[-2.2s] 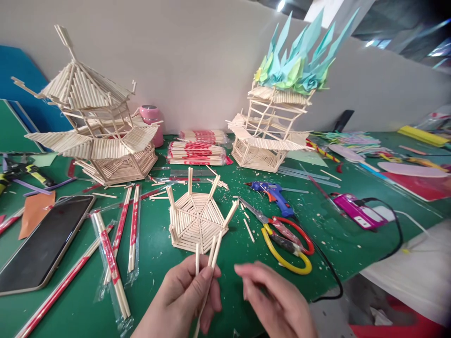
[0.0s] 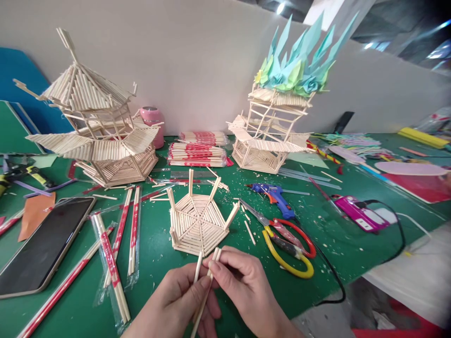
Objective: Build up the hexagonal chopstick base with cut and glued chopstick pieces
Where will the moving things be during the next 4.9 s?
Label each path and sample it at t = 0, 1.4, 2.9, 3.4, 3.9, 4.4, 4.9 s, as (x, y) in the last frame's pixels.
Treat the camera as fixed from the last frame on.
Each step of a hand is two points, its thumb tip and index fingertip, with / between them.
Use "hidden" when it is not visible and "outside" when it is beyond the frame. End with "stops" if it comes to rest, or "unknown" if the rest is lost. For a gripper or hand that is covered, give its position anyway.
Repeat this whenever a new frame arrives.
bunch of wooden chopsticks: (206, 286) (212, 278) (206, 268) (233, 279) (233, 278) (218, 266) (217, 261)
single cut chopstick piece: (197, 272) (150, 242) stops
left hand: (218, 268)/(219, 301) (167, 257)/(168, 265) (191, 258)/(198, 256) unknown
right hand: (210, 259)/(209, 284) (221, 242)/(213, 257) (207, 264)/(202, 276) (222, 273)/(228, 290) (225, 288)/(227, 295) (293, 241)/(283, 225) (290, 249)/(288, 233)

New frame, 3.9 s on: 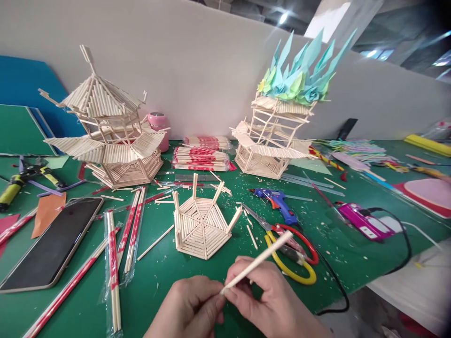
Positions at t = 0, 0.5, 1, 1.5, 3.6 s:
red and yellow handled scissors: (283, 244) (283, 244) (286, 244) (304, 270) (269, 313)
bunch of wooden chopsticks: (236, 280) (222, 267) (221, 262) (236, 269) (218, 280)
left hand: (233, 286)/(234, 322) (230, 266)/(234, 277) (228, 265)/(234, 277) (248, 276)/(251, 289) (235, 279)/(234, 305)
right hand: (229, 289)/(230, 296) (295, 246)/(286, 230) (292, 254)/(291, 238) (262, 270)/(275, 253) outside/(255, 284)

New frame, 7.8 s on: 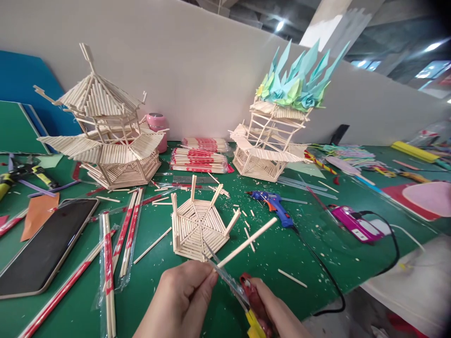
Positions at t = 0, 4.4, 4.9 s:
red and yellow handled scissors: (248, 305) (282, 247) (282, 247)

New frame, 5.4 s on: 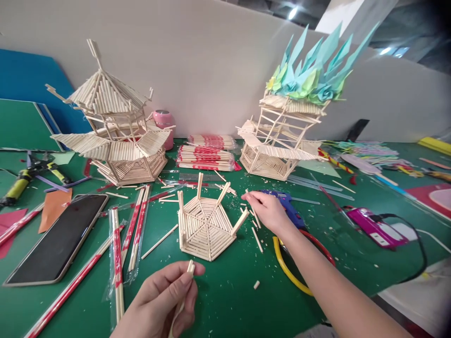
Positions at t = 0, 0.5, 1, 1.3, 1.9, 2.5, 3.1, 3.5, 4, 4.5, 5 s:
bunch of wooden chopsticks: (182, 299) (202, 294) (202, 285) (206, 291) (221, 282) (218, 275) (205, 270) stops
single cut chopstick piece: (159, 241) (159, 241) (159, 241) (159, 241) (169, 234) (196, 269) (201, 272) stops
left hand: (198, 267)/(205, 270) (217, 264)/(223, 280) (216, 266)/(222, 288) (220, 282)/(224, 309) (158, 240)/(161, 246) (194, 275)/(198, 280) (199, 282)/(204, 284) (202, 282)/(209, 290) (204, 278)/(209, 291) stops
right hand: (248, 194)/(244, 197) (233, 257)/(223, 246) (212, 262)/(203, 253) (214, 261)/(204, 273) (225, 261)/(219, 274) (221, 268)/(214, 268) (206, 275)/(198, 273) (206, 276)/(197, 274) (207, 274)/(198, 277) (205, 276)/(197, 281) (205, 276)/(198, 281)

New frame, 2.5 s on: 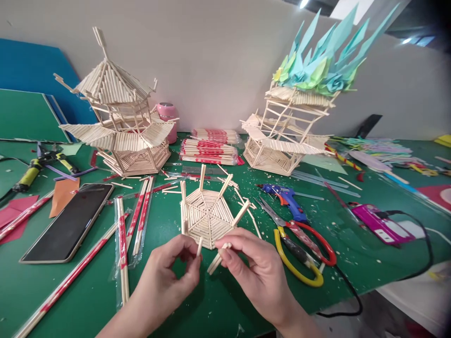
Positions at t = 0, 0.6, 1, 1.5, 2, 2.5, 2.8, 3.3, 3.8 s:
bunch of wooden chopsticks: (219, 258) (207, 255) (205, 258) (207, 256) (205, 257) (206, 258) (205, 261) (216, 270) (217, 264)
single cut chopstick piece: (198, 252) (203, 256) (201, 258) (203, 257) (203, 257) (202, 258) (202, 262) (214, 271) (215, 265)
left hand: (196, 258)/(199, 263) (200, 266)/(205, 268) (204, 266)/(210, 274) (206, 262)/(210, 275) (207, 263)/(212, 273) (207, 264)/(211, 274) (212, 265)/(208, 284) (224, 266)/(218, 289) (226, 262)/(230, 293)
right hand: (223, 252)/(215, 252) (208, 259)/(200, 257) (207, 260)/(199, 258) (209, 258)/(200, 261) (207, 260)/(199, 264) (207, 260)/(200, 265) (206, 259)/(206, 273) (208, 248)/(218, 265) (212, 242)/(218, 257)

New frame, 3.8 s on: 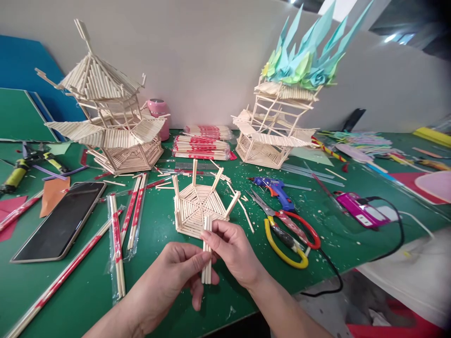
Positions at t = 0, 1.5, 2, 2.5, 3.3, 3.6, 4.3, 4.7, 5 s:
bunch of wooden chopsticks: (207, 251) (209, 254) (208, 262) (209, 244) (210, 255) (209, 272) (214, 247) (209, 254) (209, 253)
single cut chopstick piece: (204, 251) (206, 254) (205, 261) (205, 245) (207, 254) (207, 271) (212, 247) (206, 254) (205, 254)
right hand: (202, 231)/(209, 245) (203, 241)/(210, 258) (201, 242)/(213, 258) (205, 241)/(203, 247) (210, 247)/(208, 266) (214, 251)/(207, 262) (216, 234)/(209, 244) (207, 256)/(198, 253) (207, 256)/(199, 254)

